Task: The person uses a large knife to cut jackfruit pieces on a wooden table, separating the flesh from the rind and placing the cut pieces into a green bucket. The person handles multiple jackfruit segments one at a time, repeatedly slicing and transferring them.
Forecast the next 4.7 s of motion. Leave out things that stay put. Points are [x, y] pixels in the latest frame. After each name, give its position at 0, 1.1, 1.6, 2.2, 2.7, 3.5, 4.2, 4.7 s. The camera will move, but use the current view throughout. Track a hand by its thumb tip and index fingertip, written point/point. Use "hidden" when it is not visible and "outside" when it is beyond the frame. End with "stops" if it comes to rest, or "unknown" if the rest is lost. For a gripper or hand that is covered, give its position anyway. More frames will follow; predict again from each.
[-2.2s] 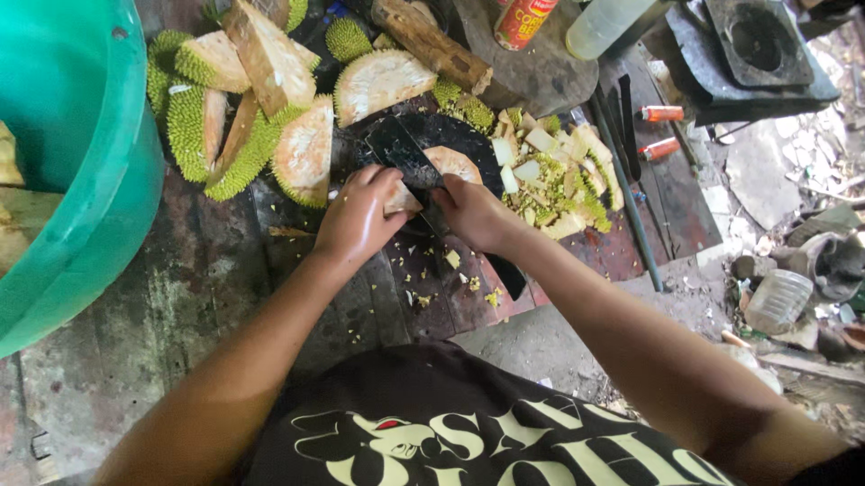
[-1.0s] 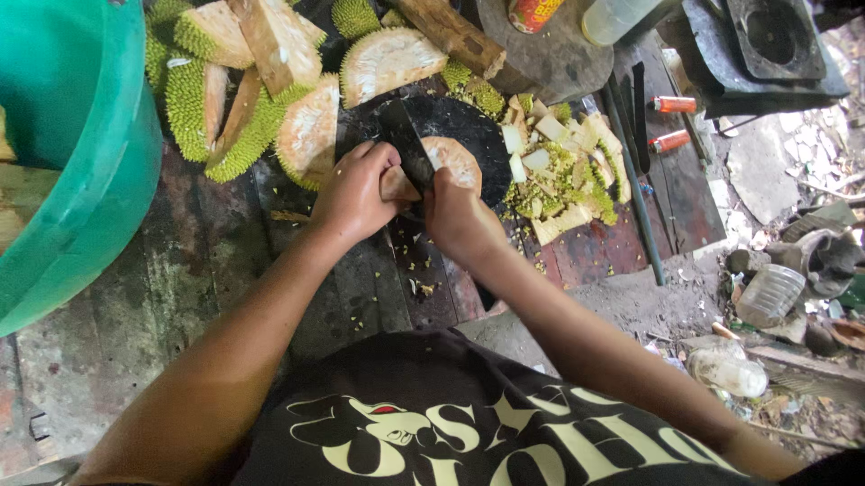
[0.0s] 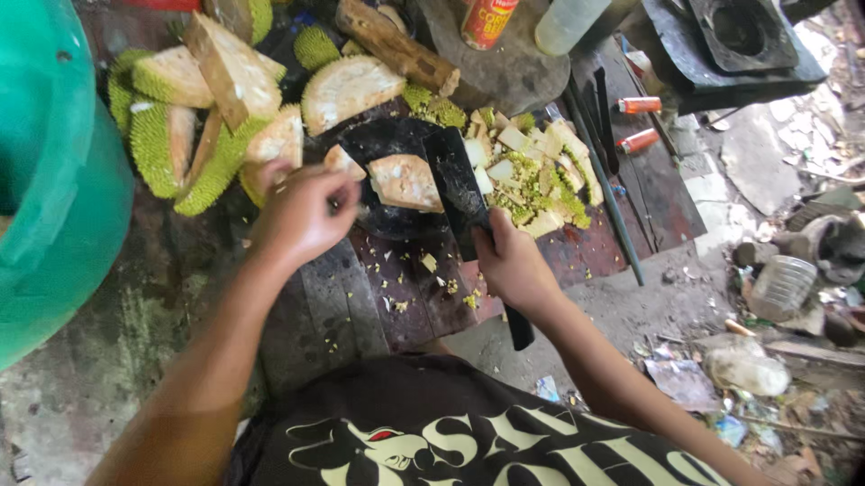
large black cleaver knife: [459, 192] [419, 177] [409, 167] [408, 173] [415, 183] [486, 190] [443, 174] [436, 167]
peeled pale jackfruit piece: [406, 182] [403, 184] [410, 162] [410, 162] [410, 162] [410, 162] [419, 183] [444, 161]
small peeled jackfruit wedge: hidden hidden hidden hidden [391, 190] [378, 156] [365, 143] [365, 143]
left hand: [351, 204]/[353, 200] [405, 210]/[377, 170] [383, 147]/[365, 152] [447, 104]/[451, 65] [466, 115]/[470, 71] [401, 189]/[374, 109] [417, 206]/[404, 166] [407, 179]/[397, 162]
right hand: [475, 229]/[487, 234] [439, 218]/[454, 213] [434, 208]/[444, 197] [428, 202]/[437, 193] [422, 207]/[436, 198] [488, 225]/[498, 226] [456, 216]/[472, 209] [459, 209]/[471, 205]

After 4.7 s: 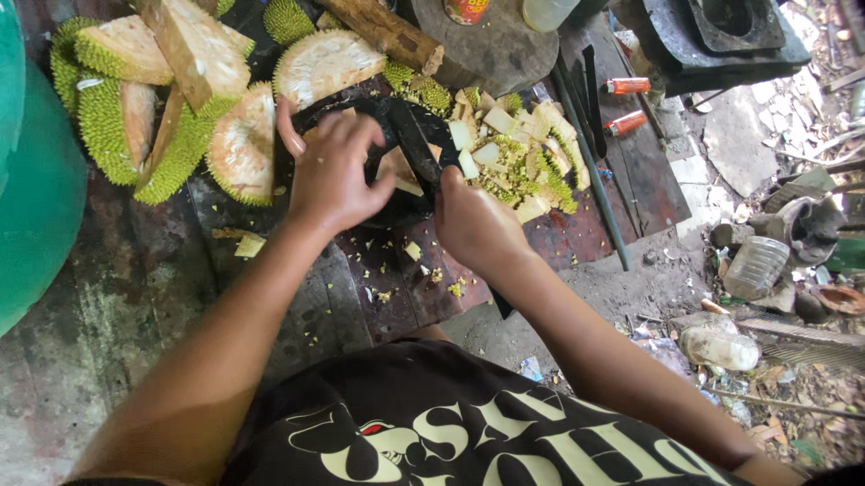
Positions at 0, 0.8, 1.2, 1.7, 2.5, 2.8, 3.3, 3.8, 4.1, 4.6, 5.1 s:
large black cleaver knife: [416, 151] [411, 154] [410, 158] [425, 164] [492, 183] [504, 186] [465, 172] [436, 162] [433, 164] [415, 148] [433, 145]
peeled pale jackfruit piece: [404, 169] [404, 169] [404, 169] [404, 169] [404, 169] [446, 160] [430, 157] [411, 186] [410, 185] [403, 187] [400, 158]
small peeled jackfruit wedge: hidden hidden hidden [396, 170] [395, 128] [387, 124] [369, 116] stops
left hand: [386, 164]/[374, 146] [459, 77]/[451, 12] [463, 89]/[464, 32] [470, 69]/[460, 24] [394, 141]/[424, 100] [415, 166]/[450, 152] [430, 188]/[410, 143] [422, 215]/[401, 171] [421, 209]/[403, 170] [424, 216]/[400, 167] [413, 188]/[401, 140]
right hand: [442, 196]/[454, 191] [444, 188]/[447, 175] [438, 203]/[440, 186] [433, 194]/[450, 188] [493, 221]/[503, 228] [505, 223]/[515, 225] [475, 213]/[491, 207] [452, 204]/[469, 199] [449, 220]/[465, 204] [441, 197]/[444, 189] [441, 181]/[455, 185]

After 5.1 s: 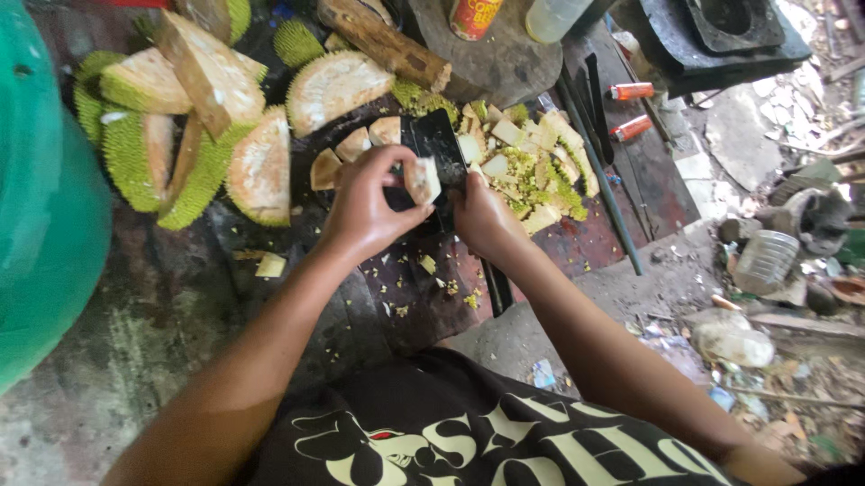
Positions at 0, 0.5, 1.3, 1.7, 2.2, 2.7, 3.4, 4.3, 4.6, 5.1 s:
large black cleaver knife: [445, 159] [461, 173] [461, 163] [399, 131] [451, 146] [420, 145] [434, 164] [374, 190] [369, 192] [346, 185]
peeled pale jackfruit piece: [422, 180] [367, 160] [340, 150] [261, 140] [404, 192] [211, 112] outside stops
small peeled jackfruit wedge: [324, 170] [324, 170] [324, 170] [324, 170] [324, 170] [324, 170] [324, 170] [342, 195] [343, 200] [343, 203]
left hand: [430, 205]/[417, 159] [369, 172]/[371, 133] [364, 171]/[329, 117] [286, 154]/[228, 118] [416, 207]/[398, 189] [214, 123]/[209, 94] [181, 138]/[176, 112] [348, 221]/[322, 177] [351, 222]/[327, 184] [341, 220]/[330, 192]
right hand: [454, 195]/[468, 197] [468, 205]/[479, 215] [470, 199]/[478, 207] [414, 164]/[421, 170] [464, 182]/[470, 175] [431, 181]/[433, 179] [439, 198]/[445, 201] [409, 228]/[427, 221] [409, 228]/[421, 217] [391, 228]/[392, 207]

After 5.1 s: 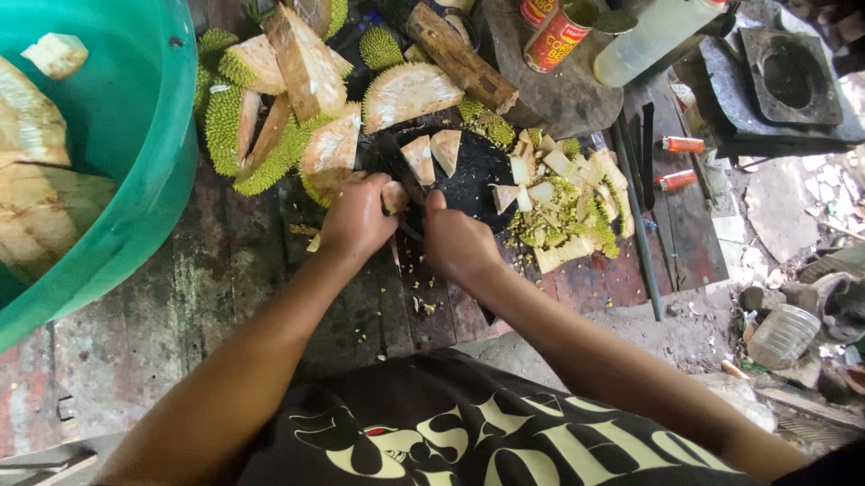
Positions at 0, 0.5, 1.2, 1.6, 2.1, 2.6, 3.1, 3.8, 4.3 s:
large black cleaver knife: [407, 182] [411, 179] [484, 182] [486, 192] [441, 187] [412, 156] [422, 158] [452, 180] [435, 210]
small peeled jackfruit wedge: [393, 197] [336, 132] [85, 64] stops
small peeled jackfruit wedge: [419, 159] [419, 159] [419, 159] [424, 167] [409, 186] [406, 194] [366, 143] [122, 81] [122, 81]
left hand: [393, 213]/[389, 185] [341, 185]/[302, 119] [377, 159]/[398, 126] [406, 175]/[427, 135] [411, 207]/[398, 172] [412, 209]/[400, 186] [369, 178]/[348, 124] [305, 140]/[290, 93] [411, 116]/[429, 107]
right hand: [439, 229]/[443, 210] [431, 220]/[446, 208] [486, 222]/[499, 227] [488, 238]/[500, 241] [460, 227]/[474, 219] [437, 208]/[440, 192] [438, 200]/[456, 189] [453, 219]/[479, 194] [447, 251]/[461, 237]

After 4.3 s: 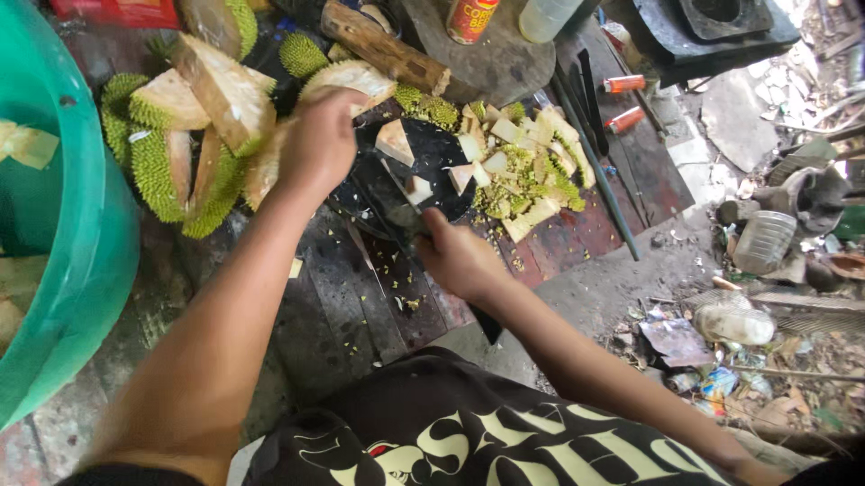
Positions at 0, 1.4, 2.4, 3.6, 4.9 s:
large black cleaver knife: [395, 205] [406, 165] [388, 149] [484, 150] [504, 178]
small peeled jackfruit wedge: [395, 140] [375, 176] [359, 179] [13, 177] [13, 177]
half-moon jackfruit slice with green rind: [224, 93] [224, 93] [224, 93] [224, 93] [351, 162]
left hand: [347, 117]/[363, 104] [379, 194]/[363, 162] [369, 191]/[349, 164] [213, 177]/[174, 137] [320, 156]/[271, 120]
right hand: [416, 243]/[427, 226] [433, 204]/[447, 195] [408, 190]/[423, 180] [489, 178]/[502, 169] [518, 216]/[520, 203]

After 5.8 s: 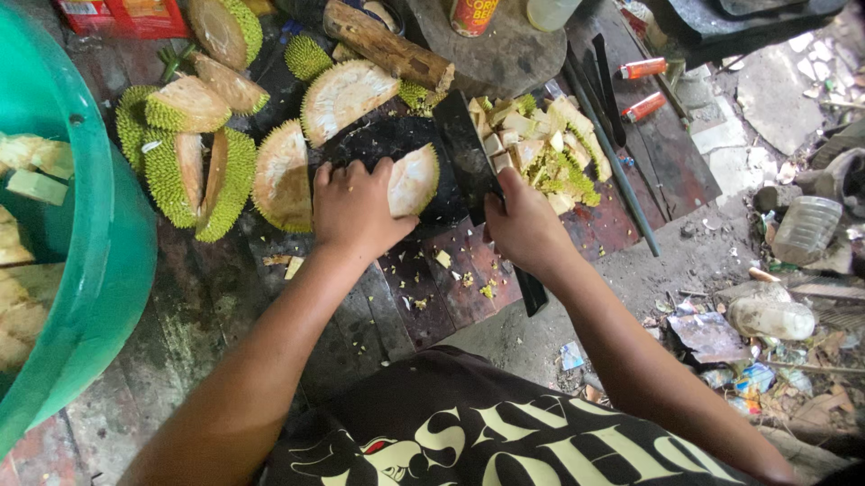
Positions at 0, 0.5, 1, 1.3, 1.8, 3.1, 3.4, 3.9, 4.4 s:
large black cleaver knife: [466, 155] [438, 144] [424, 139] [427, 137] [408, 124] [409, 146] [407, 149] [395, 125] [428, 135]
half-moon jackfruit slice with green rind: [403, 184] [404, 184] [405, 183] [405, 182] [396, 185] [395, 200] [399, 200] [392, 196] [393, 204]
left hand: [412, 223]/[385, 170] [421, 183]/[407, 148] [423, 186]/[410, 152] [426, 186]/[409, 148] [419, 188]/[405, 156] [411, 184]/[378, 149] [414, 185]/[384, 162] [402, 186]/[380, 151] [401, 188]/[374, 165]
right hand: [489, 200]/[497, 197] [465, 184]/[475, 168] [465, 186]/[467, 169] [465, 179]/[469, 179] [438, 164]/[448, 157] [443, 171]/[458, 180] [440, 174]/[448, 173] [416, 169]/[427, 162] [445, 154]/[459, 161]

